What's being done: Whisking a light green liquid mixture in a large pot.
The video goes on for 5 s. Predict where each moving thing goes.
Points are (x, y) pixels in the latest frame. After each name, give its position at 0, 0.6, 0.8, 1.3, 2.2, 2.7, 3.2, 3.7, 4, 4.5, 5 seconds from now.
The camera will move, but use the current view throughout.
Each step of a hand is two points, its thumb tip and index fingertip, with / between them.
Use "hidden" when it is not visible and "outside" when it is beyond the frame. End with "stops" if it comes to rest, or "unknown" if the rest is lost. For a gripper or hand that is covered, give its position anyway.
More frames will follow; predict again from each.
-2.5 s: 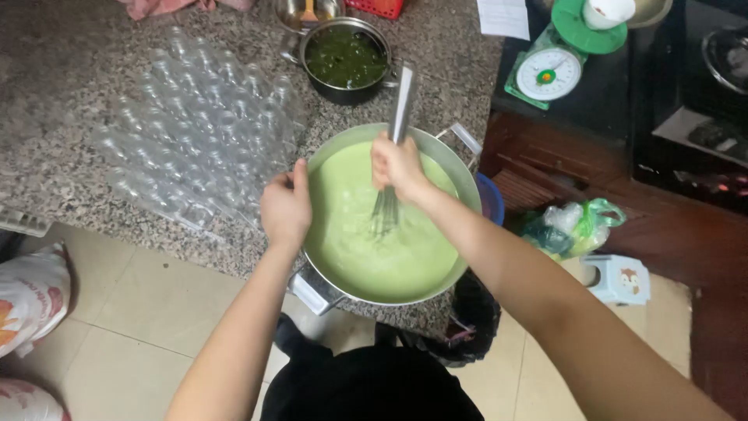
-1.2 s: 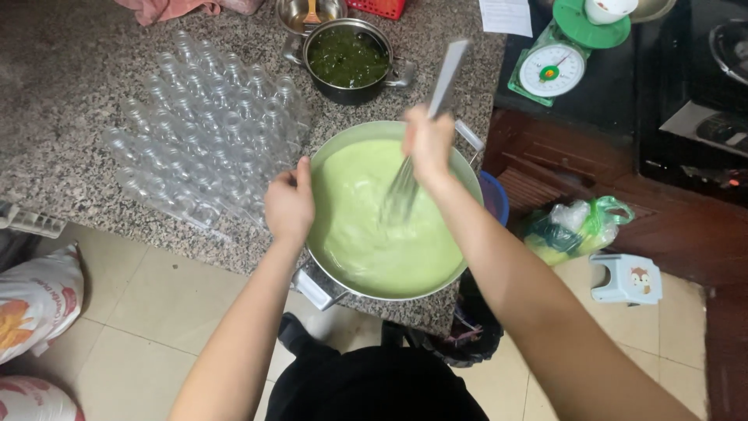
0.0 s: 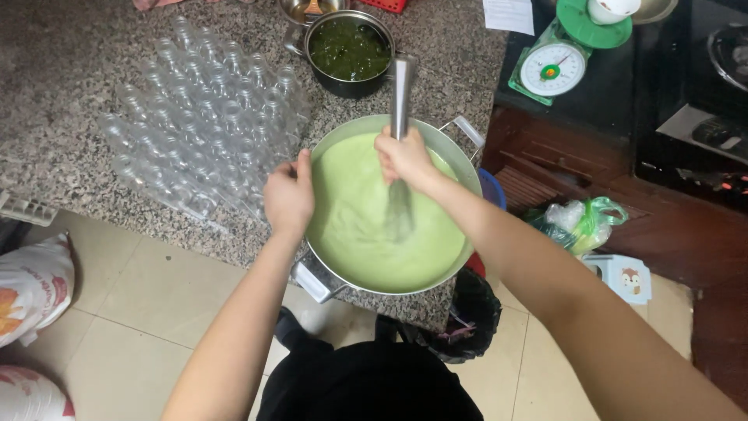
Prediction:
metal whisk: (400, 150) (410, 119) (410, 98) (391, 111) (430, 161) (428, 164) (431, 165) (435, 166) (438, 180) (472, 174) (426, 172)
right hand: (377, 144)/(390, 146) (390, 118)/(402, 125) (391, 78)/(404, 92) (370, 111)/(380, 120) (406, 160)/(425, 166) (404, 164)/(423, 169) (408, 165)/(426, 170) (411, 165)/(431, 171) (414, 178)/(434, 187) (458, 155)/(467, 168) (408, 157)/(421, 165)

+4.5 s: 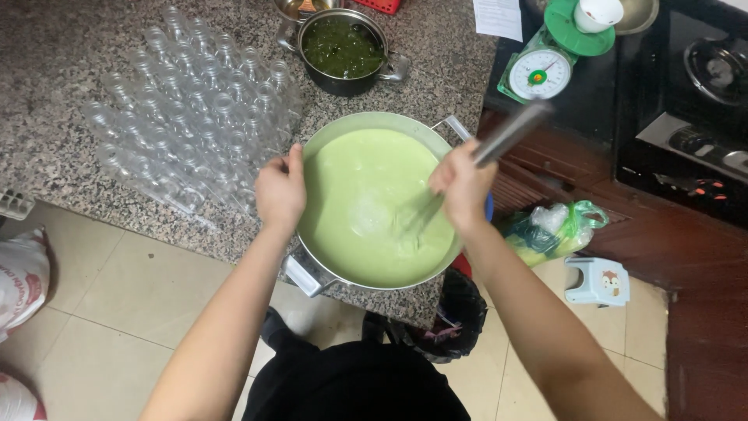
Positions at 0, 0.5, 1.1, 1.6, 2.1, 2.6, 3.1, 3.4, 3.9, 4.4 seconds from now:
metal whisk: (464, 173) (418, 170) (403, 149) (416, 137) (416, 130) (410, 139) (436, 125) (439, 125) (416, 136) (412, 142)
right hand: (451, 153)/(459, 167) (401, 155)/(414, 163) (383, 137)/(395, 146) (404, 120)/(410, 128) (406, 109)/(408, 116) (392, 124)/(403, 132) (423, 103)/(430, 116) (430, 104)/(434, 117) (401, 118)/(411, 126) (399, 125)/(407, 132)

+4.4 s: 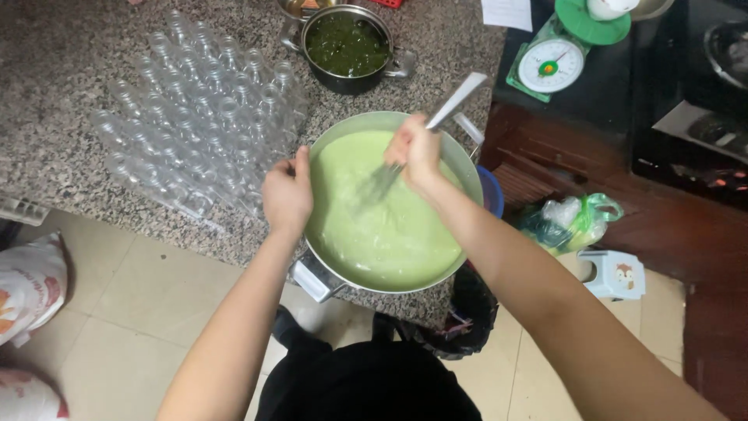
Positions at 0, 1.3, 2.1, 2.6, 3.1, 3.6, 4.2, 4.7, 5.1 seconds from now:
metal whisk: (417, 143) (416, 146) (473, 137) (465, 136) (450, 147) (451, 131) (430, 134) (417, 157) (420, 146)
right hand: (404, 126)/(412, 132) (401, 127)/(413, 137) (496, 84)/(494, 115) (485, 101)/(480, 125) (457, 107)/(460, 129) (469, 96)/(468, 117) (435, 92)/(443, 114) (419, 116)/(429, 137) (415, 110)/(425, 127)

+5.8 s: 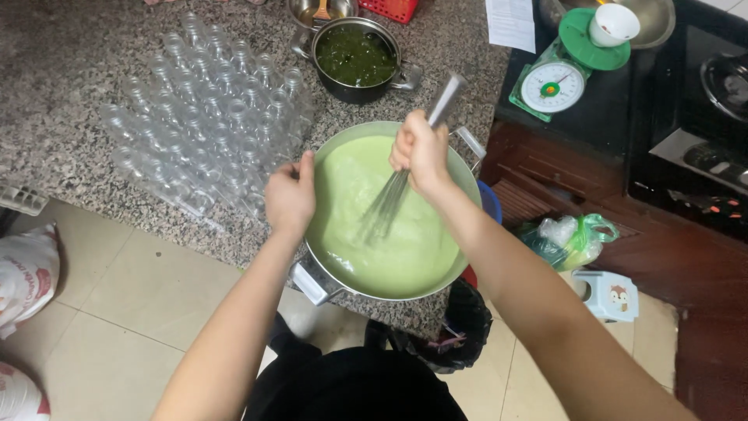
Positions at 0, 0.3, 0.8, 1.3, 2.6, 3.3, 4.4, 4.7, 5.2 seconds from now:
metal whisk: (410, 159) (410, 167) (393, 181) (409, 140) (386, 140) (404, 134) (392, 152) (412, 144) (403, 166)
right hand: (405, 120)/(417, 137) (405, 133)/(417, 150) (360, 187)/(375, 204) (387, 138)/(387, 153) (368, 141)/(371, 149) (382, 129)/(384, 145) (368, 152)/(374, 168) (394, 137)/(397, 153) (376, 163)/(386, 177)

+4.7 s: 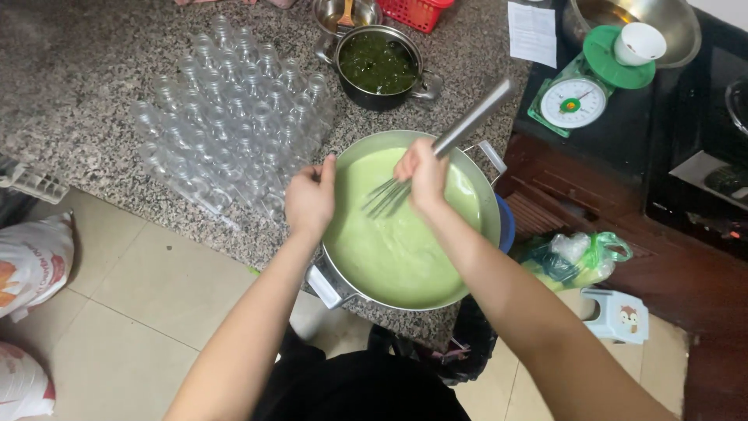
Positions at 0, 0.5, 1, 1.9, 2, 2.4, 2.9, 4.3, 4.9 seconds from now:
metal whisk: (432, 152) (423, 174) (435, 146) (409, 181) (426, 163) (455, 150) (413, 164) (409, 152) (456, 167)
right hand: (415, 144)/(417, 161) (396, 169)/(406, 184) (414, 140)/(415, 151) (385, 187)/(399, 201) (404, 168)/(410, 176) (434, 144)/(434, 156) (390, 162)/(397, 175) (385, 153)/(391, 163) (444, 143)/(442, 148)

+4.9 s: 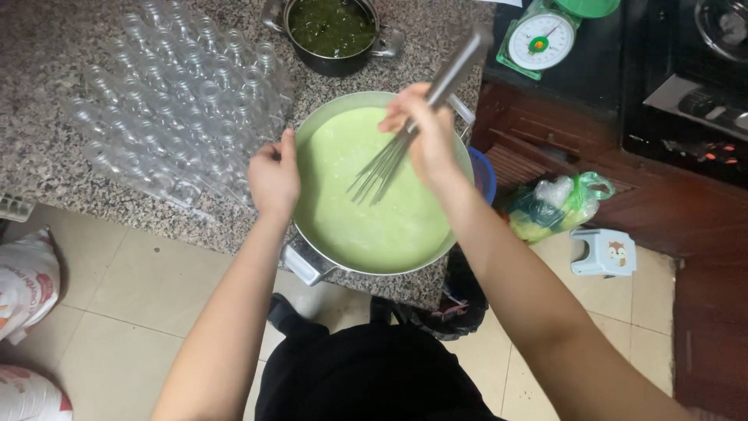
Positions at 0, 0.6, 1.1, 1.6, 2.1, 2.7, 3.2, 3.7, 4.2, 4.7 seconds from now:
metal whisk: (420, 118) (436, 107) (408, 128) (417, 126) (433, 115) (428, 110) (415, 135) (436, 110) (406, 124) (409, 102)
right hand: (403, 93)/(402, 100) (440, 76)/(442, 99) (404, 91)/(415, 107) (415, 96)/(421, 116) (434, 82)/(439, 104) (424, 78)/(431, 95) (406, 107)/(417, 122) (438, 77)/(440, 99) (394, 96)/(404, 109) (392, 78)/(399, 85)

